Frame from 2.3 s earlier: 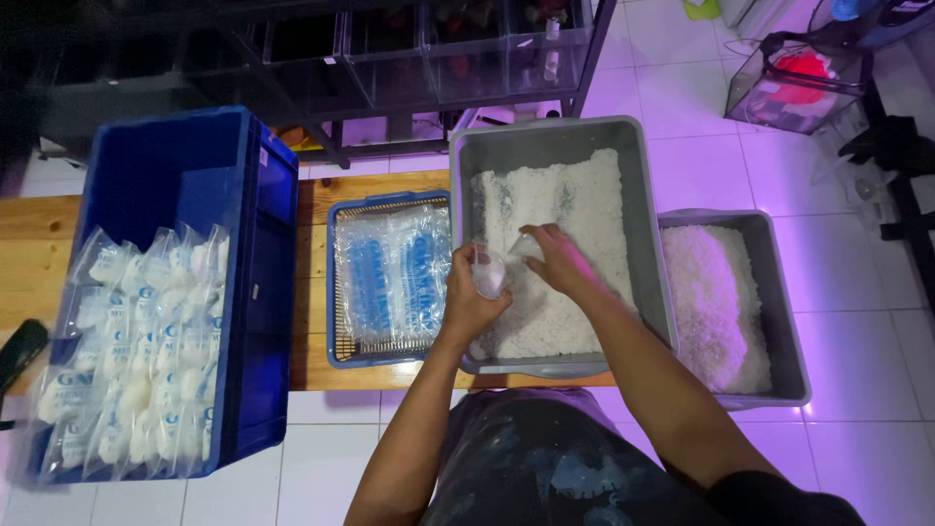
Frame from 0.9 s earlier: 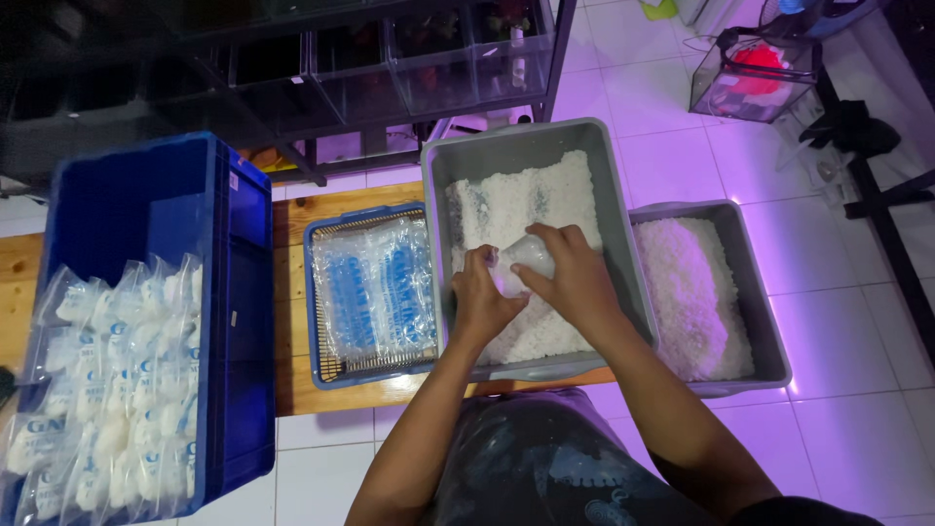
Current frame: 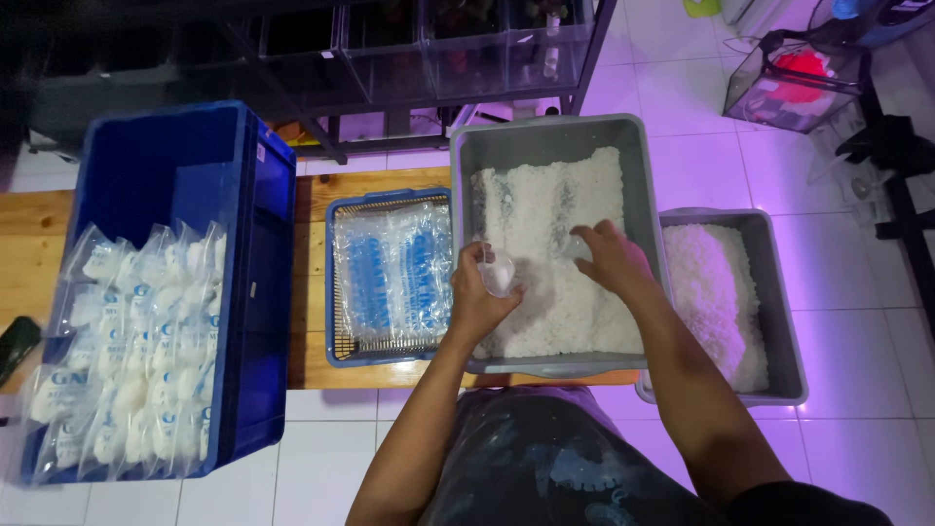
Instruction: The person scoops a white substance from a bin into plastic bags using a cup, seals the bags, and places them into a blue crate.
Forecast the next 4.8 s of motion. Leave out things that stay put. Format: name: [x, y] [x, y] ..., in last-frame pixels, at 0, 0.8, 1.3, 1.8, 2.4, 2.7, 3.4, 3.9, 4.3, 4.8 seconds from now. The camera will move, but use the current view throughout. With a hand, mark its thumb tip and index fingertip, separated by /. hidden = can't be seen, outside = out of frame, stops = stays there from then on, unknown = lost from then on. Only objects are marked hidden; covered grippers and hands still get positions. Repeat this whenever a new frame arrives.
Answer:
clear plastic cup: [576, 247] [549, 290] [566, 236] [536, 256] [550, 235] [533, 277] [566, 246] [529, 253] [552, 227] [553, 255]
clear plastic bag with blue print: [498, 275] [497, 278] [526, 267] [516, 267] [479, 274] [477, 274] [512, 273] [511, 272] [511, 274] [477, 278]
left hand: [522, 292]/[484, 248] [520, 294]/[485, 251] [547, 287]/[514, 239] [542, 290]/[508, 244] [497, 288]/[466, 246] [496, 285]/[465, 244] [535, 295]/[498, 248] [536, 293]/[506, 246] [528, 299]/[496, 249] [497, 293]/[467, 255]
right hand: [580, 265]/[575, 235] [546, 301]/[547, 282] [555, 246]/[573, 210] [530, 281]/[524, 242] [549, 250]/[549, 219] [528, 289]/[523, 264] [561, 239]/[568, 215] [517, 274]/[525, 230] [540, 236]/[558, 199] [554, 270]/[550, 241]

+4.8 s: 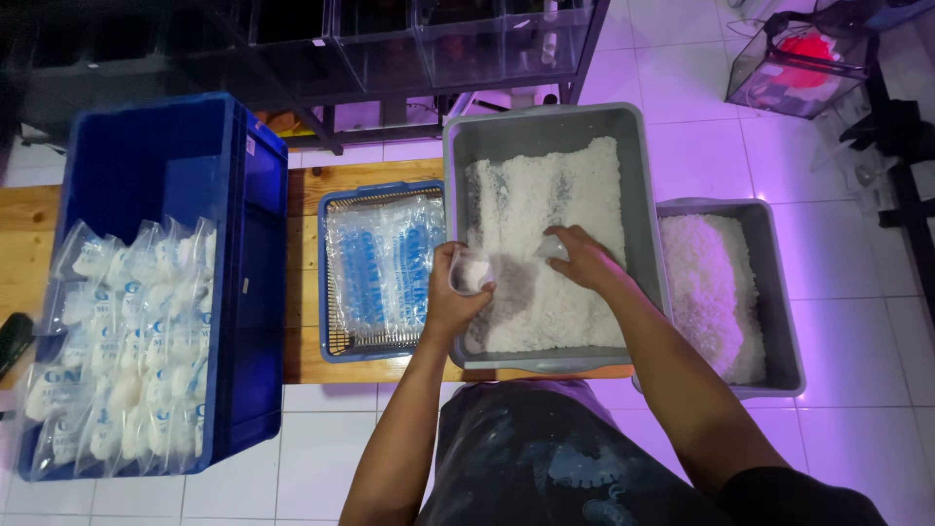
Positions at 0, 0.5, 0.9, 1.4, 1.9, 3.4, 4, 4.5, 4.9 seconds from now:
clear plastic cup: [551, 248] [530, 285] [564, 237] [537, 246] [527, 236] [552, 262] [528, 233] [520, 238] [530, 232]
clear plastic bag with blue print: [472, 273] [481, 273] [507, 263] [511, 263] [497, 268] stops
left hand: [492, 289]/[462, 250] [499, 289]/[471, 253] [532, 283]/[492, 237] [534, 285]/[504, 237] [520, 283]/[485, 240] [517, 281]/[481, 239] [532, 279]/[492, 237] [529, 280]/[491, 238] [522, 279]/[487, 239]
right hand: [551, 264]/[547, 234] [530, 298]/[526, 278] [562, 226]/[568, 208] [526, 258]/[534, 218] [522, 250]/[531, 208] [551, 253]/[552, 230] [518, 244]/[532, 205] [511, 249]/[522, 212] [525, 233]/[541, 202]

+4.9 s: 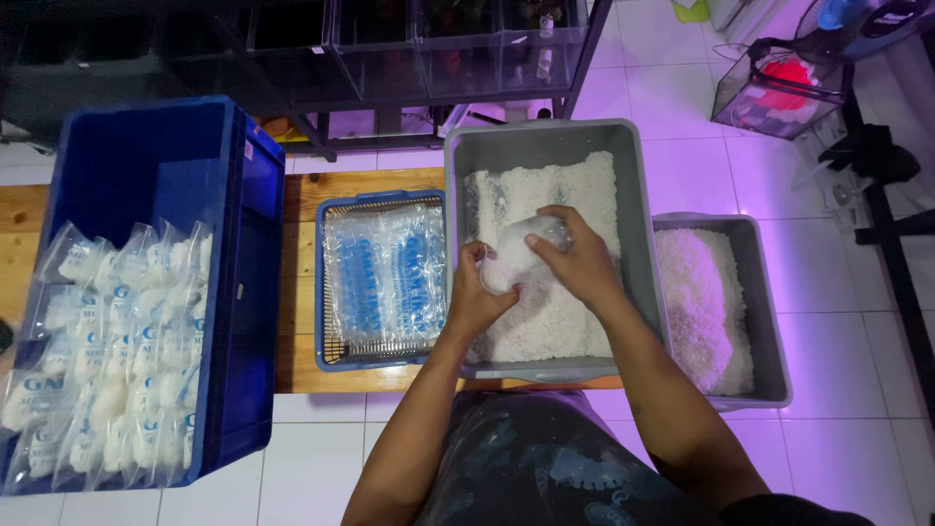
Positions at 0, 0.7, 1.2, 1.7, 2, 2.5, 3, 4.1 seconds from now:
clear plastic cup: [532, 241] [558, 267] [558, 267] [558, 267] [558, 267] [558, 267] hidden hidden
clear plastic bag with blue print: [498, 272] [478, 279] [490, 268] [524, 298] [531, 298] [538, 289] [527, 286] [525, 280]
left hand: [519, 288]/[484, 248] [502, 297]/[464, 257] [507, 276]/[471, 238] [506, 282]/[506, 265] [501, 276]/[494, 278] [518, 277]/[511, 271] [503, 273]/[502, 275] [540, 305]/[515, 282]
right hand: [525, 242]/[540, 212] [536, 290]/[554, 248] [474, 310]/[501, 251] [523, 322]/[516, 286] [531, 323]/[520, 300] [529, 325]/[524, 279] [553, 272]/[558, 269] [514, 261]/[539, 247]

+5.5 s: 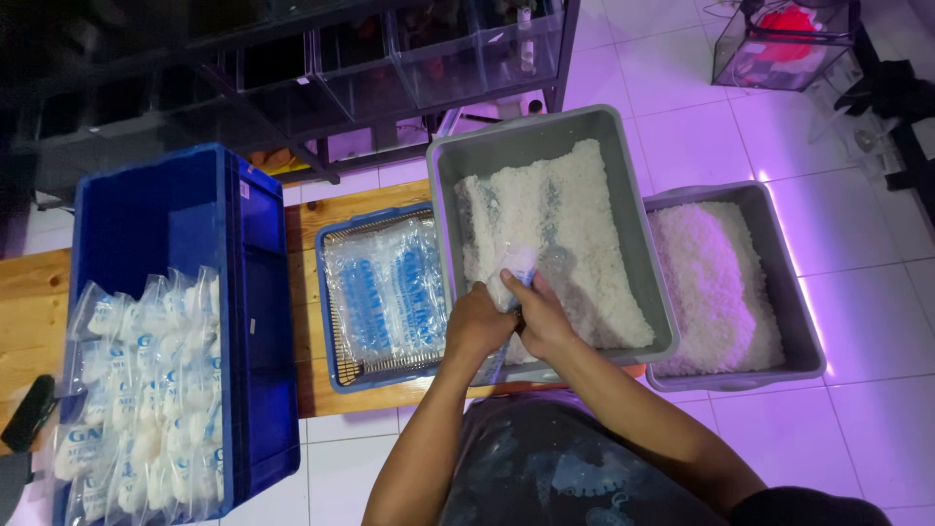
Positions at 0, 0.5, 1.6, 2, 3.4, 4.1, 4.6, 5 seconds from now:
clear plastic bag with blue print: [508, 283] [506, 284] [489, 285] [486, 293] [494, 304] stops
left hand: [524, 311]/[491, 303] [525, 309]/[489, 302] [526, 303]/[497, 270] [517, 313]/[493, 276] [475, 300]/[468, 304] [476, 297]/[471, 303] [487, 299]/[488, 297] [489, 301]/[488, 298]
right hand: [497, 267]/[518, 263] [500, 267]/[519, 259] [485, 306]/[517, 233] [517, 269]/[514, 266] [517, 299]/[518, 285] [513, 289]/[519, 291] [513, 295]/[511, 287] [507, 295]/[509, 290]

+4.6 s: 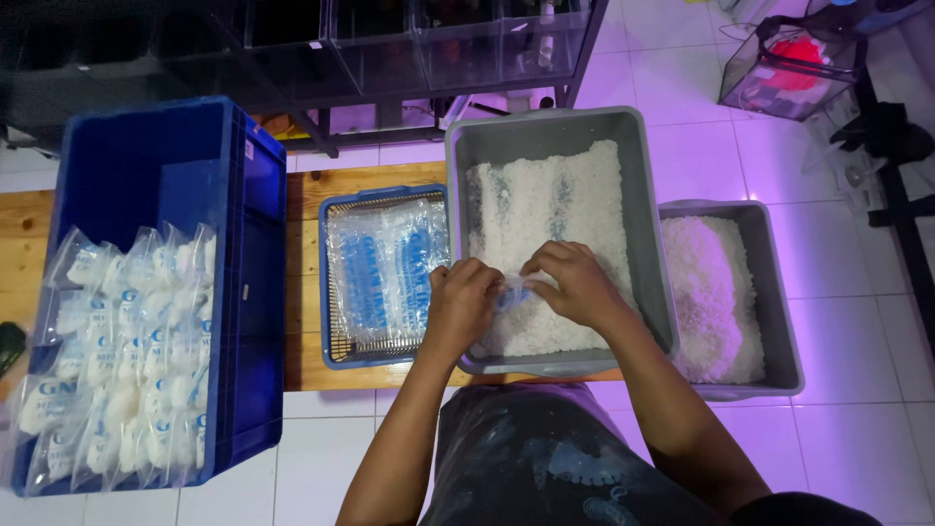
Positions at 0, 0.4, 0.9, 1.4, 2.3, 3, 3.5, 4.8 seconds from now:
clear plastic bag with blue print: [511, 294] [510, 296] [511, 297] [508, 296] [503, 294] [510, 292] [512, 286] [341, 289]
left hand: [499, 287]/[501, 285] [500, 289]/[500, 286] [493, 293]/[496, 289] [486, 295]/[488, 288] [475, 297]/[478, 287] [490, 294]/[496, 284] [489, 293]/[497, 285] [299, 301]/[294, 270]
right hand: [527, 286]/[526, 277] [519, 286]/[522, 280] [518, 289]/[519, 285] [512, 283]/[517, 284] [511, 280]/[513, 284] [516, 277]/[516, 285] [526, 280]/[524, 282] [322, 256]/[334, 263]

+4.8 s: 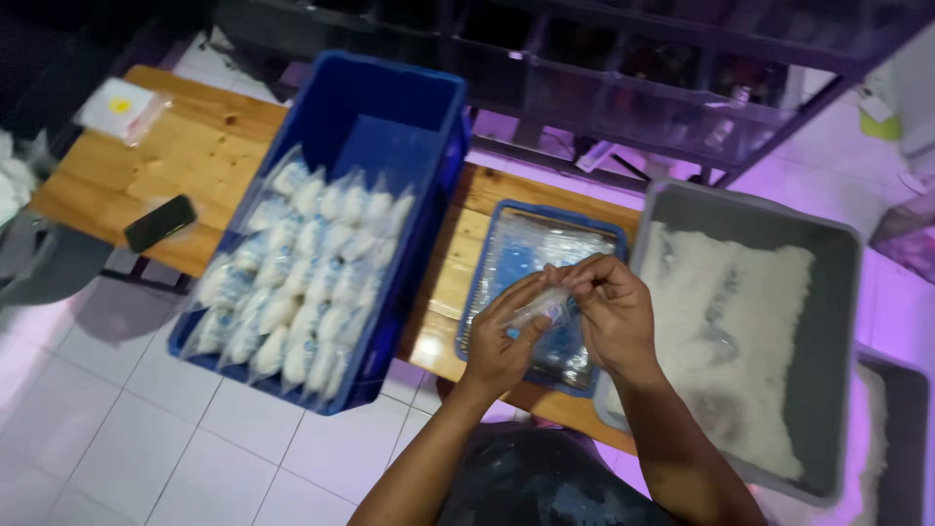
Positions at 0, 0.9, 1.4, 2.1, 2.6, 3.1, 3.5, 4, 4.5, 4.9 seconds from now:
clear plastic bag with blue print: [545, 307] [356, 162] [363, 135] [394, 182] [394, 183] [409, 175] stops
clear plastic bag with blue print: hidden hidden hidden hidden hidden hidden hidden [563, 321] [570, 325] [598, 342]
left hand: [548, 315]/[546, 281] [328, 165]/[321, 131] [348, 138]/[338, 106] [401, 201]/[396, 181] [406, 202]/[403, 178] [423, 215]/[406, 180] [512, 302]/[520, 270] [568, 320]/[544, 285] [549, 299]/[549, 297] [576, 319]/[581, 318]
right hand: [576, 278]/[579, 287] [351, 118]/[356, 128] [355, 93]/[359, 105] [378, 153]/[375, 152] [393, 155]/[382, 156] [439, 184]/[438, 173] [541, 282]/[542, 271] [599, 354]/[599, 340] [633, 353]/[630, 339] [653, 339]/[657, 315]

